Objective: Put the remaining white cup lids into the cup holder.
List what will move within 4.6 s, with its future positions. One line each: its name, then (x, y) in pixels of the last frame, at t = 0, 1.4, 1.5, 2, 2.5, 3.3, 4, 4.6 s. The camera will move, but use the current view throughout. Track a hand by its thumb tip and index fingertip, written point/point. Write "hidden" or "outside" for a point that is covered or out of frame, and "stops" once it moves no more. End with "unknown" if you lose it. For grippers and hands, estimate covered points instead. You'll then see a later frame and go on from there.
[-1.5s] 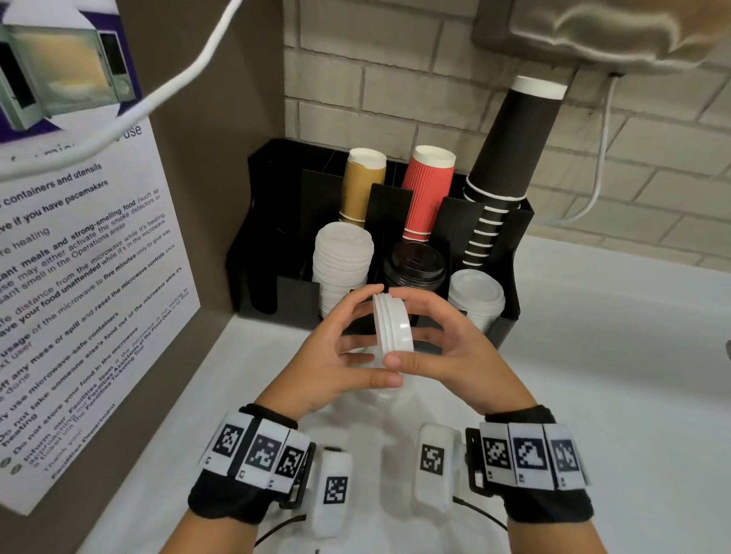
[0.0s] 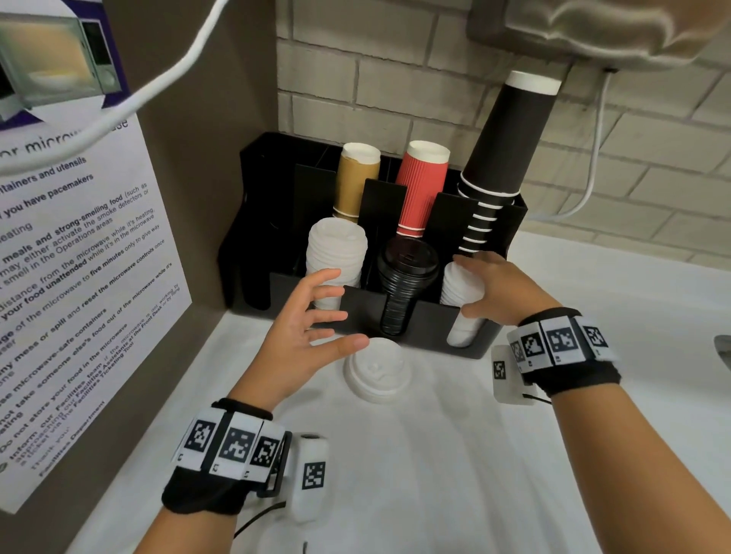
small stack of white cup lids: (379, 367) (386, 330) (381, 320) (379, 321) (502, 236) (462, 280) (473, 279) (473, 279)
left hand: (367, 340)/(341, 271) (364, 343)/(350, 283) (386, 371)/(367, 282) (393, 376)/(377, 276) (341, 313)/(333, 279) (337, 314)/(335, 289) (336, 314)/(333, 290) (346, 316)/(345, 292)
right hand: (464, 310)/(457, 254) (371, 359)/(374, 302) (368, 352)/(370, 290) (372, 354)/(376, 289) (488, 248)/(510, 215) (451, 284)/(448, 256) (358, 395)/(353, 339) (372, 422)/(362, 364)

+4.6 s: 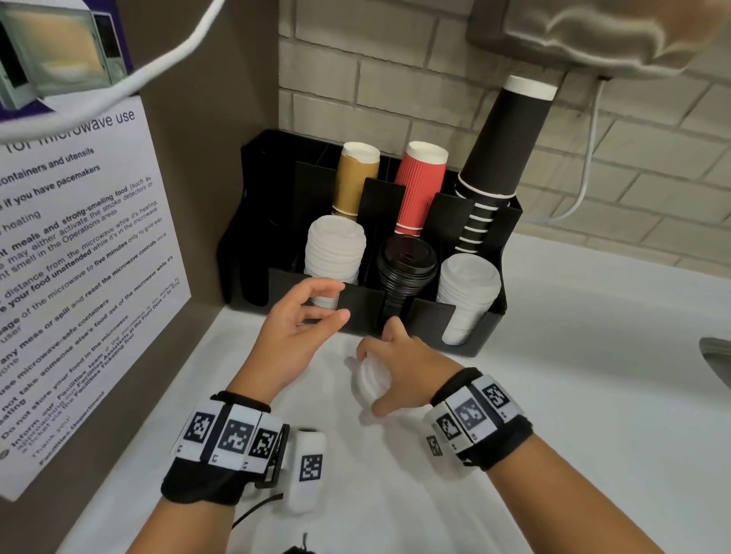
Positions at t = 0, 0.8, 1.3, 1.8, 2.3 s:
small stack of white cup lids: (372, 379) (392, 330) (494, 247) (459, 270) (450, 276)
left hand: (345, 311)/(344, 288) (401, 382)/(387, 276) (349, 310)/(346, 279) (356, 316)/(355, 290) (357, 317)/(358, 292)
right hand: (368, 417)/(358, 359) (376, 350)/(381, 287) (477, 258)/(485, 219) (445, 272)/(453, 241) (448, 270)/(454, 246)

